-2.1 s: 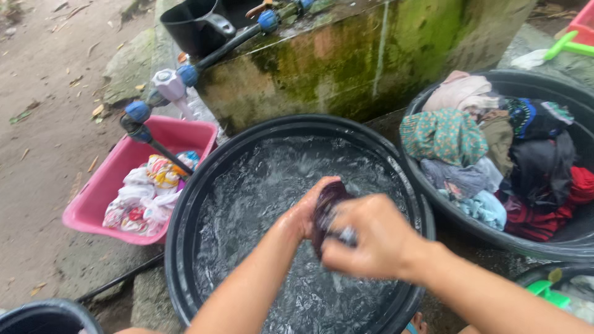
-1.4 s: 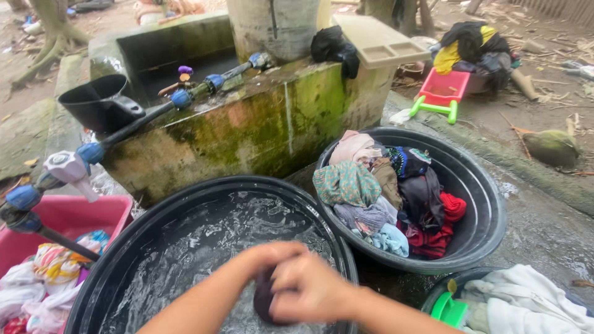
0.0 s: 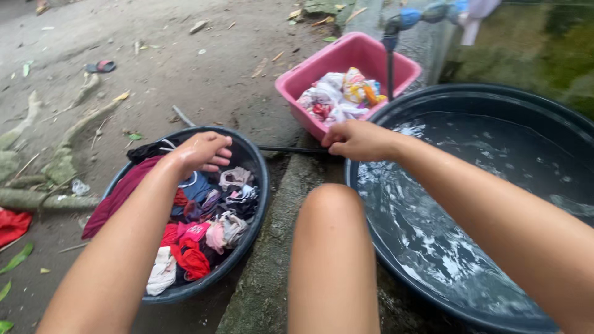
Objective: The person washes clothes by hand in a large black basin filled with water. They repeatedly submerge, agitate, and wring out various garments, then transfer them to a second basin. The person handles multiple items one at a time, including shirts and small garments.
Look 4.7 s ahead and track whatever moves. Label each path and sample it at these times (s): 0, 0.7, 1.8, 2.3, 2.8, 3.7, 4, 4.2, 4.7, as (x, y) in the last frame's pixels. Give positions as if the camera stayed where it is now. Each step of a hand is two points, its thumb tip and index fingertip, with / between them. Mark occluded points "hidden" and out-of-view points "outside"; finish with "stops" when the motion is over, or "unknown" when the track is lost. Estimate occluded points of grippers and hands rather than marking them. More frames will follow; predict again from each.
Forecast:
bundle of black, white and brown clothes: (237, 212) (237, 212) (227, 168) (355, 90) (397, 142) stops
beige garment bunch: hidden hidden (220, 215) (220, 215) (220, 215) (239, 231) (237, 226) (240, 202) (313, 85)
small red garment: (192, 260) (192, 260) (192, 260) (192, 260) (192, 260) (192, 260) (192, 260) (199, 243) (304, 140)
left hand: (228, 140)/(230, 147) (243, 242)/(246, 194) (237, 186)/(223, 167) (357, 113)/(348, 86) (391, 148)/(380, 132) (251, 239)/(228, 231) (239, 229)/(234, 226) (241, 207)/(236, 201) (315, 96)/(326, 87)
right hand: (332, 152)/(326, 146) (262, 191)/(264, 185) (269, 191)/(268, 169) (393, 108)/(407, 88) (436, 118)/(454, 98) (275, 170)/(272, 161) (271, 167)/(269, 163) (271, 162)/(269, 157) (395, 108)/(383, 91)

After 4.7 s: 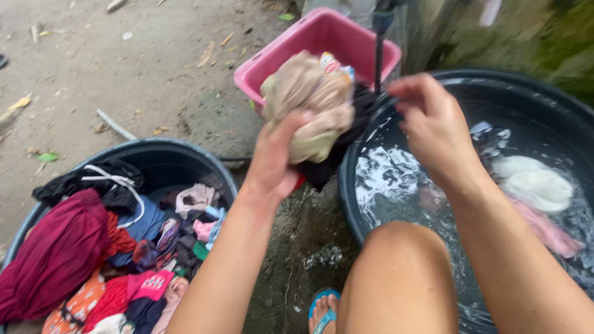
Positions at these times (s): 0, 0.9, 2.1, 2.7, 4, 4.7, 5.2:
beige garment bunch: (308, 105) hidden (427, 153) (427, 153) hidden hidden hidden
small red garment: (299, 181) (372, 169) stops
light blue and pink garment bunch: (210, 227) (210, 227) (238, 212) (211, 188) (461, 173) stops
dark brown small garment: hidden hidden (181, 174) (181, 174) (205, 210) (203, 194) (227, 214)
left hand: (307, 115)/(317, 98) (296, 173)/(284, 169) (245, 229)/(226, 203) (220, 199)/(200, 181) (216, 201)/(205, 194) (223, 218)/(211, 207) (243, 261)/(231, 240)
right hand: (410, 118)/(390, 95) (390, 135)/(384, 121) (225, 185)/(223, 173) (257, 155)/(254, 142) (271, 171)/(264, 159) (256, 189)/(257, 182) (252, 200)/(254, 196)

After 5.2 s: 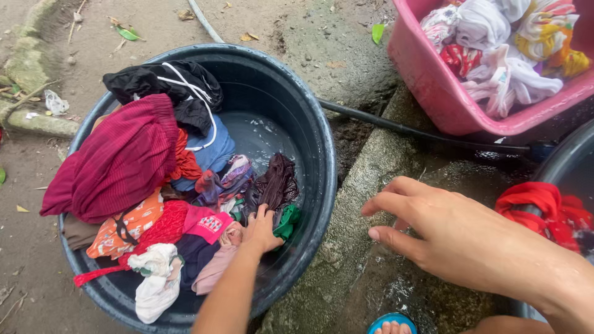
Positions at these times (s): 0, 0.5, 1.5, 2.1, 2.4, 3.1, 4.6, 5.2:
small red garment: (543, 212) (543, 212) (492, 206) (556, 193) stops
dark brown small garment: (277, 184) (350, 200) outside hidden hidden hidden hidden hidden
green garment: (288, 222) (285, 206) (590, 256) (590, 256) hidden hidden hidden hidden
pink printed garment bunch: (207, 224) (207, 224) (207, 224) (207, 224) (207, 224) (212, 232) (560, 220) (560, 220)
left hand: (280, 243)/(272, 214) (275, 209)/(269, 196) (512, 245)/(495, 202) (221, 245)/(193, 226) (230, 257)/(193, 223) (216, 256)/(200, 238) (251, 222)/(239, 214) (248, 258)/(241, 214)
right hand: (373, 236)/(365, 218) (401, 246)/(394, 220) (530, 249)/(544, 202) (538, 227)/(532, 201) (436, 260)/(420, 225) (439, 283)/(422, 251) (352, 271)/(337, 231) (346, 250)/(342, 229)

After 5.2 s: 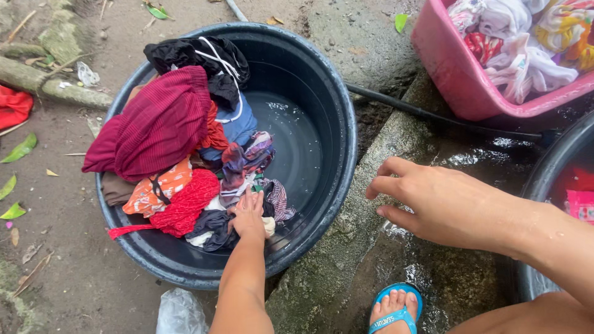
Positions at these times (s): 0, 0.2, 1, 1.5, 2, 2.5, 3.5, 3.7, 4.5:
navy, cream and peach garment bunch: (223, 228) (222, 227) (479, 227) outside hidden hidden hidden hidden hidden
lavender and green floral garment bunch: hidden hidden (235, 239) (235, 239) (235, 239) (235, 239) (230, 217) (235, 219) outside
left hand: (265, 237)/(260, 195) (258, 214)/(256, 202) (412, 217)/(407, 195) outside (332, 182)/(330, 170) (239, 215)/(211, 184) (222, 216)/(220, 207) (238, 220)/(223, 210) outside
right hand: (378, 218)/(373, 200) (382, 222)/(372, 206) (465, 208)/(443, 139) outside (537, 162)/(529, 134) (358, 229)/(352, 213) (353, 212)/(352, 204) (358, 210)/(353, 204) outside

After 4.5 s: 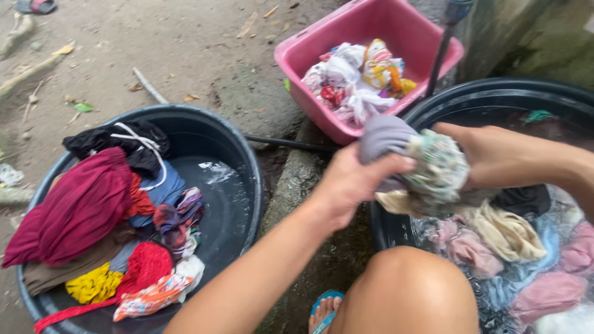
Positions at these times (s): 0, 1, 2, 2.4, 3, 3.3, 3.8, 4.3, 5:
lavender and green floral garment bunch: (413, 162) (434, 192) (434, 192) (434, 192) (434, 192) hidden hidden hidden hidden
white and green garment bunch: (188, 263) (188, 263) (214, 233) (203, 227) (382, 136) (481, 196) (394, 195) stops
small white striped garment: hidden hidden hidden hidden hidden (208, 265) (218, 233) (235, 237) (239, 237)
purple and red patterned garment: (179, 218) (179, 218) (199, 205) (184, 240) stops
left hand: (408, 163)/(406, 146) (224, 243)/(222, 222) (217, 254)/(213, 241) (214, 237)/(203, 227) (383, 119)/(354, 95) (444, 184)/(439, 150) (243, 223)/(227, 221) (247, 236)/(231, 239) (257, 219)/(255, 198)
right hand: (456, 187)/(446, 153) (251, 231)/(241, 214) (278, 214)/(277, 205) (282, 218)/(276, 202) (376, 152)/(370, 123) (507, 199)/(513, 149) (321, 195)/(314, 168) (300, 232)/(300, 215) (310, 232)/(311, 219)

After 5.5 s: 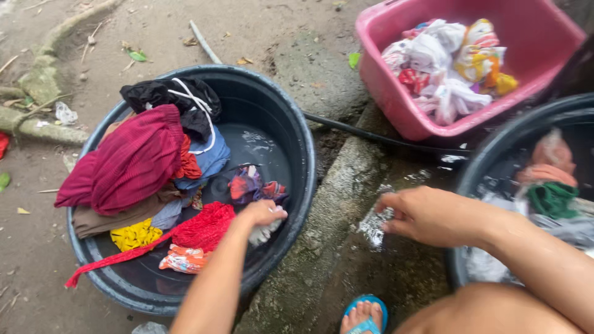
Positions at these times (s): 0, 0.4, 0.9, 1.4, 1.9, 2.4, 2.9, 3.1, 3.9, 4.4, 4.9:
small grey and blue garment bunch: hidden hidden (548, 263) (454, 294) outside (544, 310) (499, 313) outside outside outside (504, 304)
left hand: (285, 216)/(275, 215) (469, 196)/(471, 163) (539, 270)/(556, 226) (421, 310)/(415, 286) outside (528, 297)/(541, 264) (476, 289)/(470, 284) outside outside/(589, 273) outside (472, 302)/(502, 287)
right hand: (381, 230)/(377, 213) (472, 220)/(481, 155) (556, 289)/(580, 257) outside/(467, 311) outside outside outside outside outside outside outside

